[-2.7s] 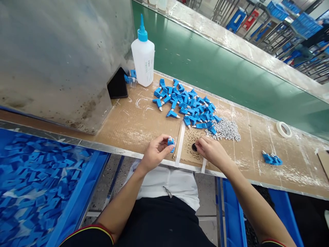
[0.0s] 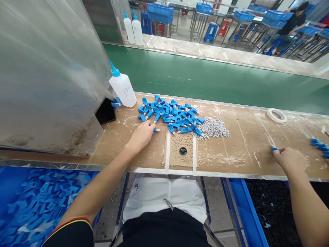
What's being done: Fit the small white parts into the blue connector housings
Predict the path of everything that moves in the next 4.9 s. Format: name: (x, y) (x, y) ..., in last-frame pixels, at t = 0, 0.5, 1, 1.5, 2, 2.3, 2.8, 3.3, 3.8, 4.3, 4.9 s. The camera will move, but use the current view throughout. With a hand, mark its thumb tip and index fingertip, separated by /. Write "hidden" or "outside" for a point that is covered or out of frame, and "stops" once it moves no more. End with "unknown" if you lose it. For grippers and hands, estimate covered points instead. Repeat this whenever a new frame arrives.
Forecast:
blue connector housing: (155, 130) (158, 154) (156, 154) (156, 153) (156, 153) (156, 154) (155, 154) (154, 154) (152, 155) (153, 156) (157, 156)
left hand: (153, 131)/(156, 130) (161, 154)/(160, 153) (158, 156)/(158, 153) (158, 155)/(158, 153) (158, 155)/(158, 153) (158, 155)/(158, 153) (157, 155)/(158, 153) (156, 155)/(156, 153) (156, 156)/(156, 153) (157, 156)/(158, 154) (161, 159)/(158, 155)

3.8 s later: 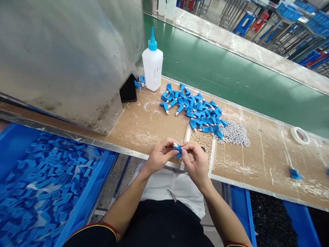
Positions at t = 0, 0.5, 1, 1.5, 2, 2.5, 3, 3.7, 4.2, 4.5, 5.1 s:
blue connector housing: (178, 150) (177, 151) (182, 152) (274, 165) (290, 171) stops
blue connector housing: hidden hidden hidden hidden (192, 127) (183, 147) (187, 152) (185, 155) (184, 156) (183, 156) (180, 155)
left hand: (181, 152)/(178, 148) (179, 151)/(179, 149) (186, 156)/(179, 150) (181, 111)/(179, 105) (182, 128)/(182, 126) (173, 145)/(173, 144) (182, 149)/(181, 149) (183, 153)/(183, 151) (183, 154)/(183, 152) stops
right hand: (182, 149)/(181, 152) (181, 150)/(179, 153) (186, 152)/(183, 150) (269, 163)/(272, 165) (244, 153)/(242, 152) (225, 144)/(224, 147) (216, 152)/(214, 156) (217, 151)/(217, 154) (218, 152)/(219, 155) (211, 151)/(210, 154) (208, 148)/(208, 152)

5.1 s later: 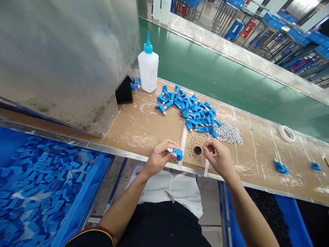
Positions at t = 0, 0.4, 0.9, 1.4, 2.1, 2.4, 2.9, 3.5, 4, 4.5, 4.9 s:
blue connector housing: (177, 154) (175, 153) (175, 154) (176, 155) (178, 150) (179, 150) (273, 163) (276, 164) stops
left hand: (178, 155)/(180, 153) (181, 156)/(181, 151) (182, 156)/(180, 155) (182, 156)/(181, 158) (181, 152)/(181, 145) (183, 150)/(183, 148) (186, 123)/(190, 126) (188, 148)/(180, 142) (184, 152)/(178, 147) stops
right hand: (204, 147)/(204, 151) (180, 151)/(179, 155) (179, 152)/(179, 156) (180, 154)/(180, 159) (180, 153)/(178, 150) (180, 152)/(177, 153) (272, 163)/(272, 167) (219, 147)/(220, 150) (228, 147)/(227, 150) (220, 151)/(221, 154) (213, 151)/(213, 154)

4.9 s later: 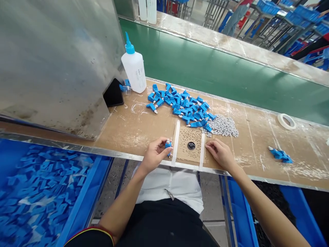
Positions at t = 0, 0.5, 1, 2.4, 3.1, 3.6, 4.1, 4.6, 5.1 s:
blue connector housing: (168, 146) (168, 146) (164, 144) (166, 146) (167, 147) (187, 149) (238, 151) (271, 152) (271, 152)
blue connector housing: hidden hidden hidden hidden hidden hidden hidden (181, 137) (164, 144)
left hand: (173, 148)/(171, 145) (173, 148)/(171, 146) (171, 144)/(168, 143) (168, 146)/(169, 143) (172, 148)/(172, 146) (190, 152)/(190, 147) (193, 127)/(193, 124) (181, 138)/(180, 137) (166, 146)/(164, 143)
right hand: (207, 145)/(207, 148) (207, 146)/(207, 149) (196, 144)/(196, 148) (171, 144)/(171, 147) (172, 146)/(171, 150) (188, 153)/(188, 148) unknown

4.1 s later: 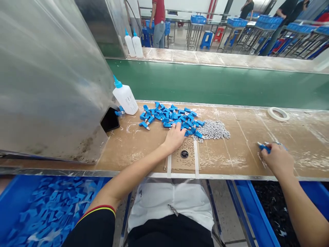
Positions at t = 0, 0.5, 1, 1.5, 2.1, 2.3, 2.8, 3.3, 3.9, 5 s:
blue connector housing: (228, 152) (266, 147) (266, 147) (266, 147) (266, 147) (266, 147) (266, 147) (266, 147) (266, 147) hidden
blue connector housing: hidden (170, 148) (155, 157) (153, 157) stops
left hand: (184, 136)/(184, 133) (170, 149)/(169, 148) (156, 158)/(156, 156) (154, 158)/(153, 151) (156, 160)/(154, 155) (157, 160)/(155, 156) stops

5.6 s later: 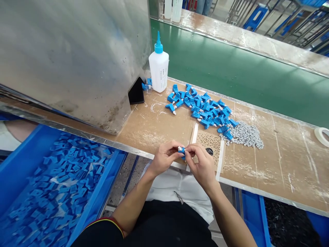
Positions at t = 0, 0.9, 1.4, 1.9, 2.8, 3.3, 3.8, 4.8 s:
blue connector housing: (182, 152) (201, 157) (313, 177) (327, 182) stops
blue connector housing: hidden hidden hidden (187, 124) (189, 146) stops
left hand: (185, 154)/(184, 150) (209, 159)/(208, 155) (194, 116)/(196, 115) (189, 126)/(191, 124) (193, 151)/(191, 146) stops
right hand: (187, 151)/(184, 155) (205, 162)/(204, 161) (312, 172)/(322, 182) (235, 150)/(231, 150) (239, 148)/(235, 151) (228, 151)/(229, 154) (228, 150)/(227, 154) (212, 148)/(213, 153)

